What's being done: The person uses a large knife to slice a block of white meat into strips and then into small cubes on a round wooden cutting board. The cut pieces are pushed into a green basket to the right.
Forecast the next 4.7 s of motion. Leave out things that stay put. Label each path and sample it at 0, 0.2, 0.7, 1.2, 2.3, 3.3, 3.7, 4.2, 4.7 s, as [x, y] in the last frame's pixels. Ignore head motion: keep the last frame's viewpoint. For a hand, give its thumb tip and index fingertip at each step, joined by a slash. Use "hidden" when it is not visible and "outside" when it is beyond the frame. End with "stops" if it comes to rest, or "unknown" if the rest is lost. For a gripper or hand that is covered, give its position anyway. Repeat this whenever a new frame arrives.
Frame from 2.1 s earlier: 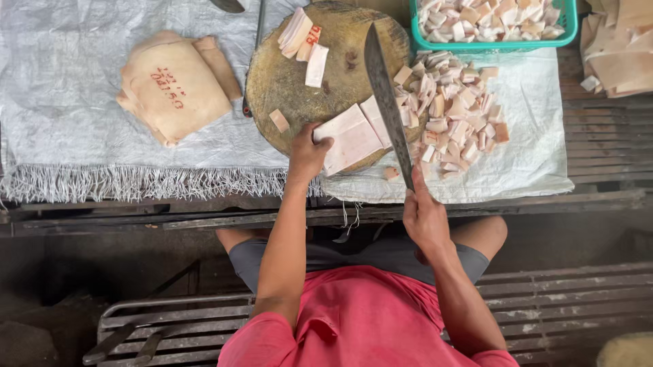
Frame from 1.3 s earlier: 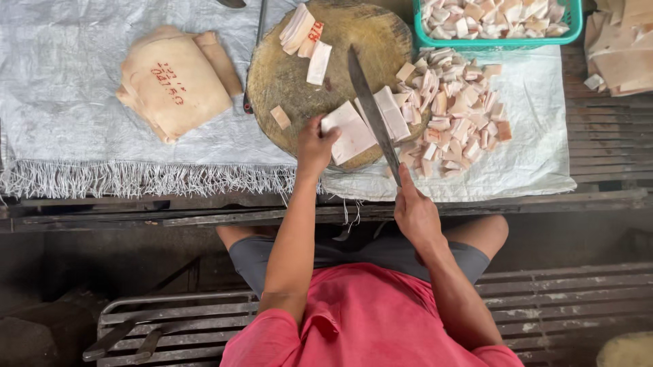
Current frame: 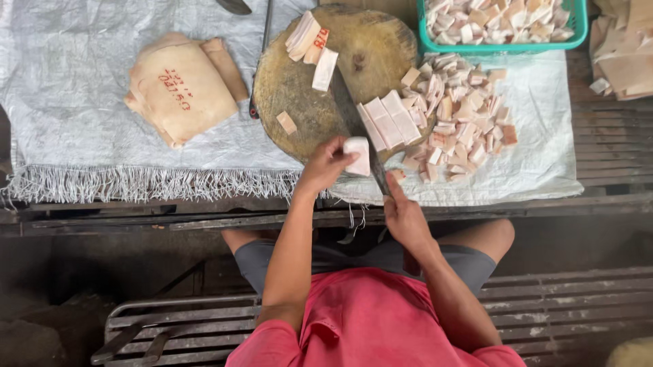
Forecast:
large knife: [360, 133] [386, 121] [432, 127] [417, 118] [389, 124] [369, 135] [395, 107] [380, 123] [366, 143]
block of white meat: [356, 156] [357, 136] [366, 152] [371, 133] [360, 143] [355, 148] [355, 146] [352, 148] hidden
left hand: [356, 154]/[352, 144] [357, 140]/[358, 126] [350, 163]/[399, 119] [354, 144]/[360, 122] [356, 158]/[353, 129] [345, 160]/[341, 141] [348, 158]/[343, 138] [351, 162]/[339, 141] [306, 117]/[301, 107]
right hand: [388, 200]/[392, 173] [401, 199]/[410, 171] [424, 197]/[440, 172] [415, 193]/[431, 167] [406, 204]/[415, 175] [400, 207]/[405, 177] [404, 206]/[412, 179] [398, 214]/[403, 185] [402, 223]/[406, 191]

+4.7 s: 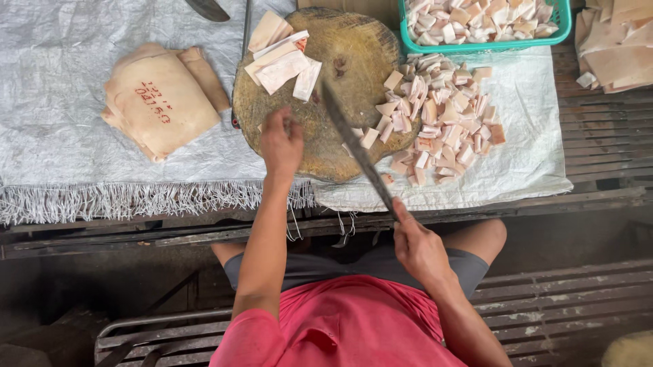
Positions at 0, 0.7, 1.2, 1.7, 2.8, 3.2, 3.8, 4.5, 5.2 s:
large knife: [356, 148] [400, 121] [374, 135] [361, 144] [363, 149] [398, 122] [391, 125] [403, 101] [355, 142]
short white meat strip: [307, 80] [353, 128] [353, 149] [350, 151] hidden hidden hidden hidden hidden
wide pale meat strip: [283, 71] [283, 71] [283, 71] [283, 71] [288, 69] [301, 77] [352, 150] [348, 149] [345, 150]
left hand: [294, 122]/[290, 112] [346, 147]/[340, 130] [345, 163]/[340, 142] [349, 164]/[340, 146] [284, 94]/[273, 72] [299, 97]/[289, 79] [343, 169]/[340, 145] [337, 172]/[335, 155] [341, 168]/[337, 156]
right hand: [396, 229]/[399, 197] [417, 199]/[426, 171] [404, 212]/[408, 185] [399, 217]/[399, 187] [398, 215]/[401, 188] [418, 193]/[426, 167] [412, 209]/[422, 179] [425, 210]/[436, 180] [394, 212]/[396, 184]

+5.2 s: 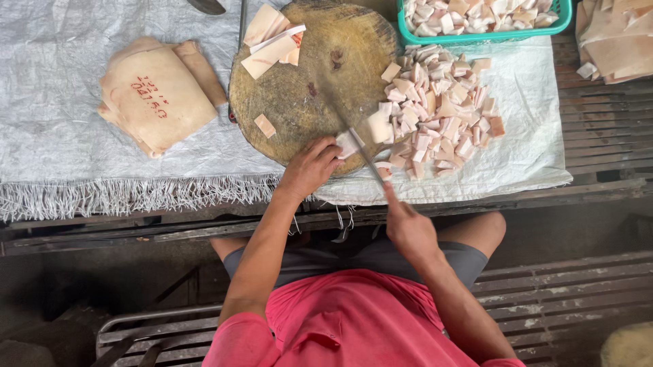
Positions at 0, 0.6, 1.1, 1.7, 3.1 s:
large knife: [356, 138] [343, 144] [347, 141] [406, 102] [355, 132]
red-stamped meat strip: [281, 38] [281, 38] [281, 38] [294, 69] [341, 147]
tan-skinned meat strip: [268, 57] [268, 57] [268, 57] [290, 47] [286, 51]
left hand: [342, 164]/[338, 151] [342, 166]/[337, 151] [300, 111]/[298, 102] [292, 83]/[286, 68] [341, 159]/[332, 139]
right hand: [395, 208]/[397, 180] [387, 217]/[388, 186] [393, 214]/[392, 185] [419, 184]/[429, 155] [395, 211]/[394, 181]

